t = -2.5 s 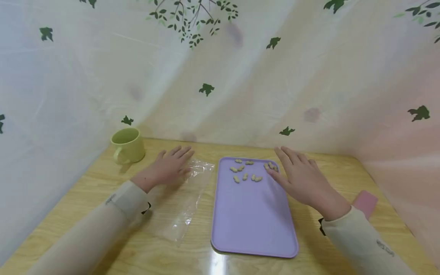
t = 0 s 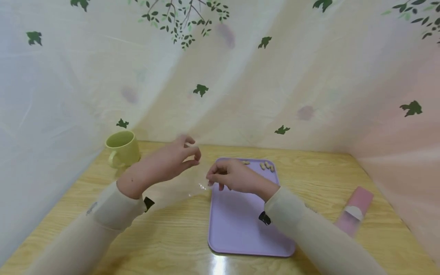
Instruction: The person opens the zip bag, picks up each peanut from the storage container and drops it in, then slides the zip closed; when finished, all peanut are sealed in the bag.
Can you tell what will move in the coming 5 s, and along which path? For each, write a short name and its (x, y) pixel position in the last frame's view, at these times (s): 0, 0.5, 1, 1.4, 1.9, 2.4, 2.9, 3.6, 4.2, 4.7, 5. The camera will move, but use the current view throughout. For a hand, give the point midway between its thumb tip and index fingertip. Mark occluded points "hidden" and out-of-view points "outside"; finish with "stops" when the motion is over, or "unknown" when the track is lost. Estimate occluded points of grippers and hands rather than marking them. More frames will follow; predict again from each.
clear plastic zip bag: (172, 189) (178, 182) (178, 179) (178, 180) (178, 180) (179, 181) stops
peanut in shell: (233, 180) (233, 180) (233, 180) (232, 181) (230, 169) (222, 167) (213, 175) hidden hidden hidden hidden
peanut in shell: (241, 177) (241, 177) (241, 177) (241, 177) (241, 177) (241, 177) (241, 177) (241, 177) (240, 176) (237, 170) (228, 165)
right hand: (209, 179) (226, 162) (234, 174) (232, 182) (232, 170) (224, 165) (217, 172) (243, 169) (242, 179) (240, 173) (230, 169)

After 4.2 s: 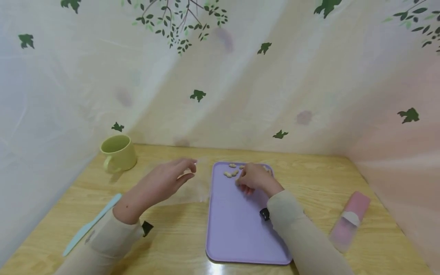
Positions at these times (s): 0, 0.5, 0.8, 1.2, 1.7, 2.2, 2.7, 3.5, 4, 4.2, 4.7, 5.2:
peanut in shell: (238, 182) (235, 176) (226, 172) (219, 175) hidden hidden hidden hidden hidden hidden hidden hidden
peanut in shell: (253, 184) (253, 184) (253, 184) (253, 184) (253, 184) (253, 184) (253, 184) (253, 181) (243, 196) (242, 195) (238, 176) (220, 177)
right hand: (240, 185) (238, 179) (228, 175) (219, 177) (218, 175) (256, 161) (255, 184) (257, 181) (250, 189) (247, 197) (242, 180) (223, 181)

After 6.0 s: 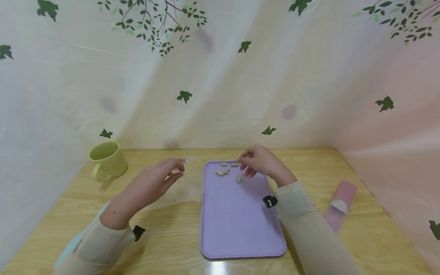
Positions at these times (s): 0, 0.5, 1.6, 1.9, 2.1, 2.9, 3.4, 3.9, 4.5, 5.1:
peanut in shell: (239, 180) (238, 179) (222, 164) (218, 169) (214, 171) hidden hidden hidden hidden hidden
peanut in shell: hidden hidden hidden hidden hidden hidden hidden (252, 167) (250, 167) (243, 164)
right hand: (238, 162) (239, 179) (226, 166) (221, 166) (216, 169) (212, 172) (246, 154) (253, 165) (253, 170) (245, 168)

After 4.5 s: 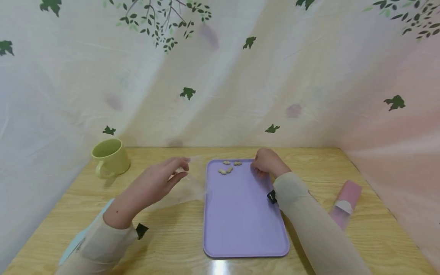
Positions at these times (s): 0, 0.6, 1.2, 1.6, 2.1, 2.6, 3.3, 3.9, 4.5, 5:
peanut in shell: (253, 166) (246, 162) (208, 180) hidden hidden hidden hidden hidden hidden hidden
peanut in shell: (260, 164) (260, 164) (260, 164) (260, 164) (260, 164) (257, 164) (236, 164) (205, 178) hidden hidden
right hand: (256, 168) (248, 166) (210, 178) (233, 160) (260, 163) (259, 169) (238, 167) (208, 182) (232, 157) (261, 165)

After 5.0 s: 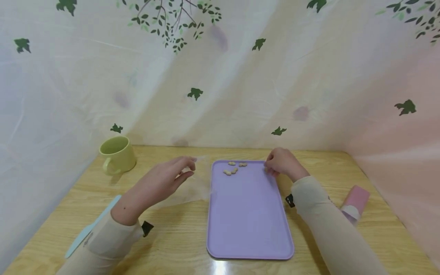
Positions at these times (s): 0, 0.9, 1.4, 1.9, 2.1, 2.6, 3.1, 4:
peanut in shell: (267, 169) (257, 173) (224, 181) hidden hidden hidden hidden hidden
peanut in shell: (234, 171) (234, 171) (234, 171) (234, 171) (234, 171) (233, 172) (237, 173) (218, 178)
right hand: (266, 167) (258, 173) (226, 179) (227, 167) (233, 167) (235, 173) (241, 175) (219, 178)

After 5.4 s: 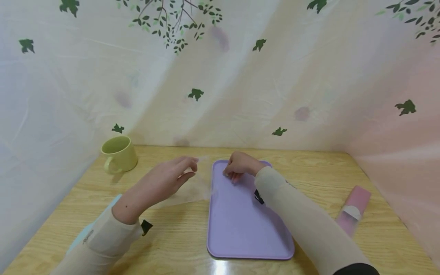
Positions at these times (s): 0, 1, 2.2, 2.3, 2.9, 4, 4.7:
peanut in shell: (226, 173) (229, 170) (211, 175) hidden hidden hidden hidden
right hand: (228, 175) (229, 172) (213, 177) (215, 169) (233, 156) (231, 165) (236, 171)

